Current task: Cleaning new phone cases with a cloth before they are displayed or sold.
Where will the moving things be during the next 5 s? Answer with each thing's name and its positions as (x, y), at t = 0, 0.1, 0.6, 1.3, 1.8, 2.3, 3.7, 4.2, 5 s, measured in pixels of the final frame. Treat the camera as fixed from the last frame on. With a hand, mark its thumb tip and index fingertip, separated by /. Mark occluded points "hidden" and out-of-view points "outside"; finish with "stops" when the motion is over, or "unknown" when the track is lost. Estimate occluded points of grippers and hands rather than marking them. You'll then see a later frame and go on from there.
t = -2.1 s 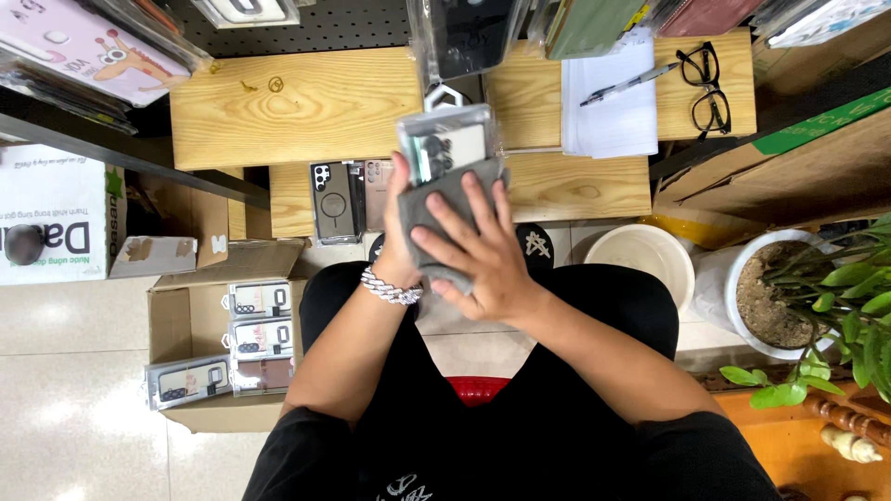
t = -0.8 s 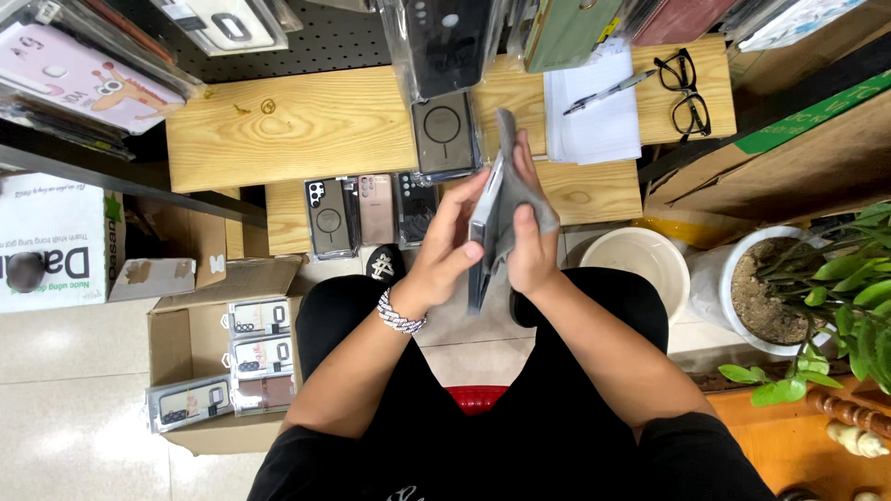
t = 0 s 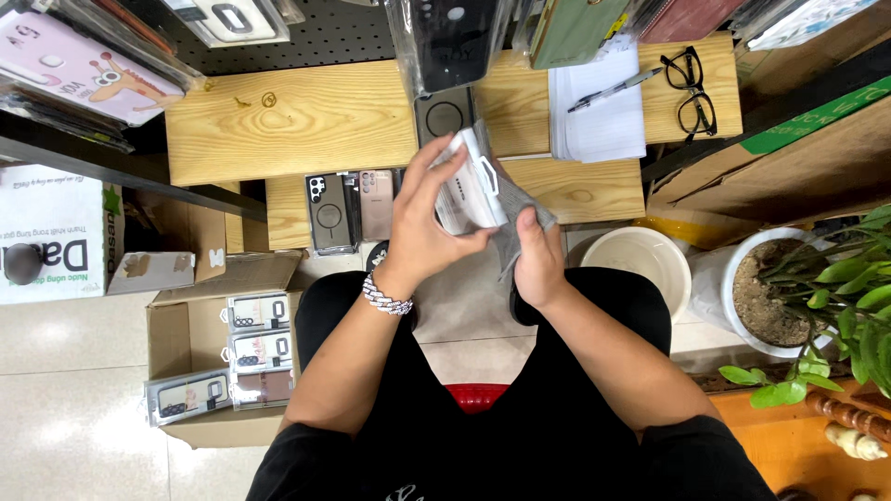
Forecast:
packaged clear phone case: (469, 188) (475, 190) (478, 196) (436, 176) (494, 219) (468, 186) (425, 182) (435, 181) (499, 229)
gray cleaning cloth: (517, 212) (522, 216) (518, 196) (499, 216) (538, 183) (530, 201) (499, 203) (501, 208) (540, 198)
left hand: (492, 228)/(467, 149) (494, 231)/(475, 153) (498, 230)/(479, 161) (470, 201)/(424, 132) (517, 256)/(504, 178) (497, 221)/(474, 153) (470, 201)/(443, 145) (475, 207)/(442, 144) (505, 273)/(509, 187)
right hand: (531, 208)/(517, 167) (533, 204)/(519, 162) (523, 193)/(497, 172) (505, 215)/(482, 180) (566, 185)/(519, 140) (546, 192)/(522, 155) (497, 218)/(485, 185) (506, 223)/(505, 202) (568, 200)/(527, 156)

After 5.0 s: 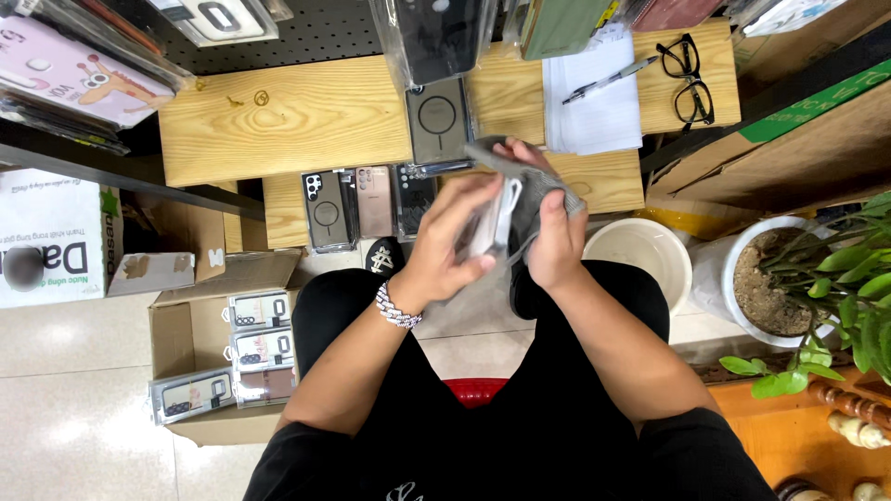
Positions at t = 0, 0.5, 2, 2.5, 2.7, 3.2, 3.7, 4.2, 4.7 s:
packaged clear phone case: (490, 223) (493, 229) (426, 197) (413, 182) (409, 181) (433, 175) (472, 201) (470, 216) (458, 243)
gray cleaning cloth: (530, 191) (533, 180) (479, 172) (481, 178) (488, 189) (521, 184) (523, 176) (530, 170) (469, 179)
left hand: (496, 266)/(499, 180) (514, 269)/(506, 188) (484, 217)/(456, 167) (464, 196)/(407, 125) (456, 194)/(397, 120) (469, 206)/(431, 131) (500, 235)/(480, 156) (474, 223)/(472, 148) (428, 179)/(477, 169)
right hand: (558, 191)/(517, 148) (559, 185)/(515, 143) (475, 208)/(468, 158) (490, 213)/(468, 177) (502, 210)/(472, 180) (558, 145)/(519, 146) (541, 166)/(500, 134) (562, 166)/(550, 150) (440, 238)/(436, 177)

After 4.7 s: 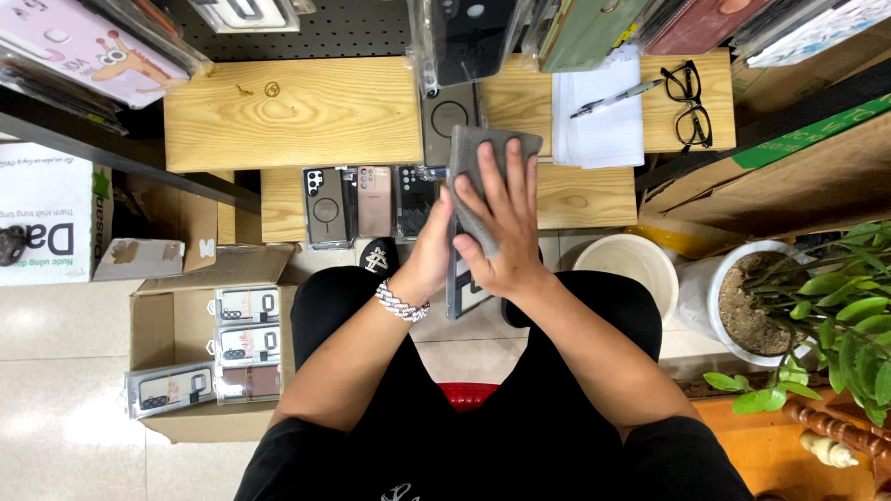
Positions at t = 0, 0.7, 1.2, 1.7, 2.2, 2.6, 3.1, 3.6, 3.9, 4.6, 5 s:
packaged clear phone case: (473, 244) (411, 184) (467, 243) (440, 194) (381, 179) (444, 209) (477, 225) (478, 219) (478, 217) (407, 180) (412, 178)
gray cleaning cloth: (490, 181) (449, 258) (496, 174) (444, 221) (443, 255) (527, 185) (550, 184) (557, 186) (545, 191) (496, 234) (519, 248)
left hand: (449, 179)/(496, 172) (345, 135)/(422, 119) (461, 176)/(494, 167) (376, 154)/(445, 165) (308, 139)/(380, 112) (393, 150)/(434, 146) (430, 157)/(454, 167) (429, 162)/(453, 154) (425, 175)/(439, 146) (338, 141)/(368, 145) (350, 138)/(381, 139)
right hand: (456, 238)/(458, 177) (459, 300)/(437, 264) (458, 233)/(470, 164) (414, 292)/(394, 241) (471, 299)/(424, 263) (564, 187)/(542, 162) (581, 202)/(540, 148) (587, 200)/(572, 166) (559, 203)/(537, 152) (510, 241)/(471, 203) (549, 241)/(504, 214)

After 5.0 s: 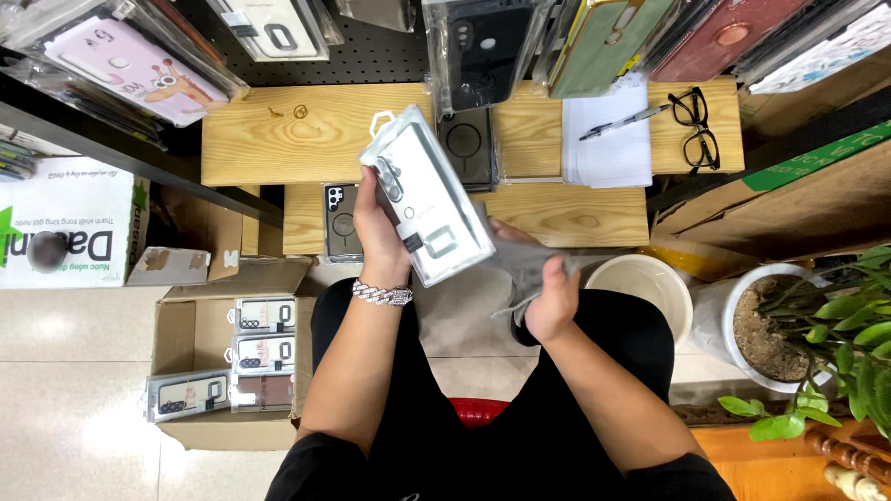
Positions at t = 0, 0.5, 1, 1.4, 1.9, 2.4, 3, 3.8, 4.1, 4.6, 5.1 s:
packaged clear phone case: (426, 196) (474, 232) (430, 201) (416, 178) (471, 207) (474, 220) (413, 188) (484, 216) (481, 215) (448, 192) (396, 199)
gray cleaning cloth: (526, 264) (525, 231) (517, 285) (514, 266) (557, 220) (492, 218) (455, 270) (520, 216) (515, 215) (468, 244) (465, 276)
left hand: (369, 159)/(398, 160) (440, 185)/(465, 190) (386, 167)/(418, 164) (355, 166)/(418, 126) (489, 213)/(455, 147) (467, 207)/(455, 161) (389, 161)/(382, 156) (510, 230)/(459, 168) (510, 247)/(458, 167) (458, 193)/(432, 148) (345, 152)/(374, 160)
right hand: (554, 258)/(512, 232) (535, 249)/(497, 202) (545, 292)/(486, 253) (544, 247)/(504, 220) (591, 238)/(586, 216) (489, 270)/(472, 210) (458, 317)/(436, 277) (527, 254)/(501, 194) (514, 259)/(500, 199) (455, 283)/(444, 237) (473, 310)/(442, 277)

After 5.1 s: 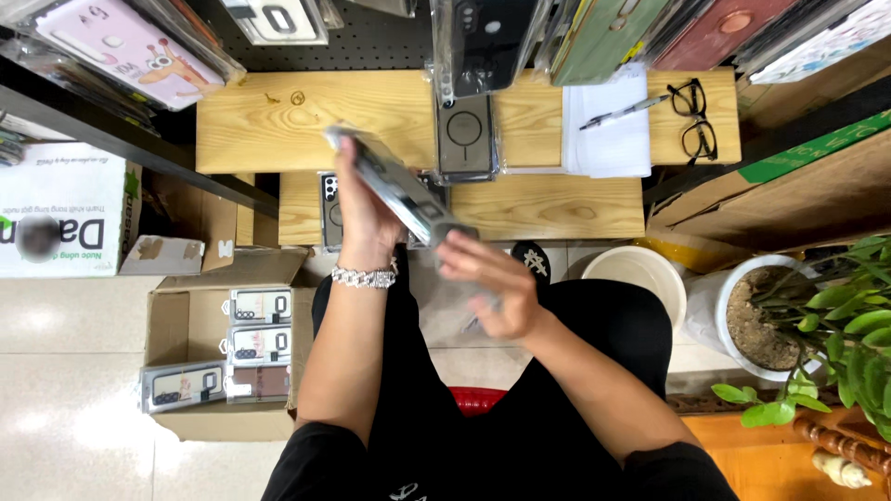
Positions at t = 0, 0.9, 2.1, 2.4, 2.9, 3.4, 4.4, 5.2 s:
packaged clear phone case: (395, 189) (414, 198) (429, 206) (425, 217) (381, 207) (450, 233) (479, 209) (421, 188)
gray cleaning cloth: (466, 264) (498, 215) (524, 221) (513, 233) (479, 262) (520, 223) (551, 192) (448, 250)
left hand: (344, 140)/(373, 150) (355, 175)/(400, 168) (379, 240)/(393, 167) (384, 268)/(381, 176) (358, 258)/(334, 169) (380, 261)/(323, 184) (454, 190)/(461, 146) (363, 157)/(427, 135)
right hand: (475, 298)/(443, 266) (485, 264)/(478, 213) (540, 214)/(510, 185) (542, 211)/(508, 191) (525, 235)/(495, 219) (546, 197)/(518, 185) (549, 253)/(537, 182) (427, 306)/(405, 259)

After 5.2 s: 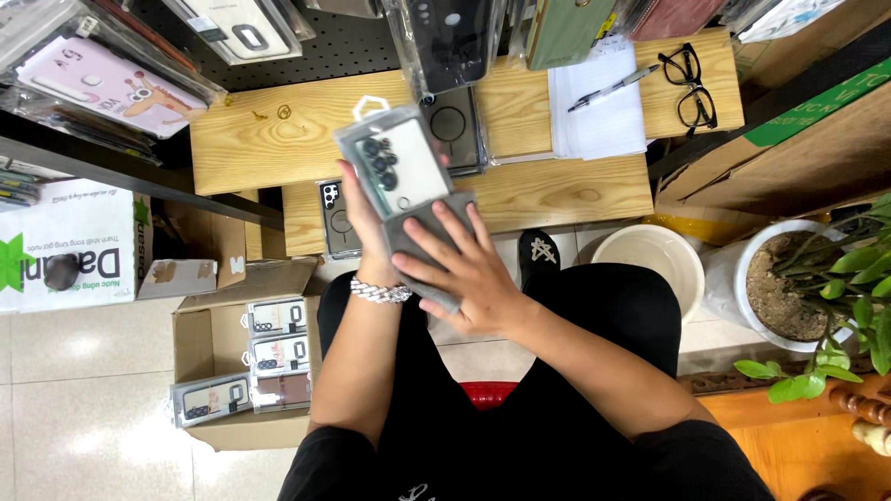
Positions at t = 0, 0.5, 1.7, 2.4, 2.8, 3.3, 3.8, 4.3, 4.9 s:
packaged clear phone case: (404, 188) (380, 175) (479, 242) (473, 243) (438, 192) (378, 181) (474, 233) (423, 205) (419, 200)
gray cleaning cloth: (434, 248) (479, 228) (501, 167) (496, 179) (447, 231) (437, 259) (490, 185) (471, 211) (511, 200)
left hand: (340, 164)/(405, 134) (309, 160)/(366, 125) (447, 183)/(494, 194) (445, 183)/(490, 200) (375, 160)/(448, 157) (312, 157)/(376, 123) (448, 216)/(470, 164) (368, 194)/(421, 150) (356, 161)/(404, 137)
right hand: (419, 305)/(391, 261) (498, 196)/(500, 193) (478, 221)/(479, 152) (470, 233)/(466, 174) (431, 291)/(407, 240) (459, 298)/(421, 277) (482, 222)/(484, 151) (462, 225)/(465, 171) (528, 192)/(526, 182)

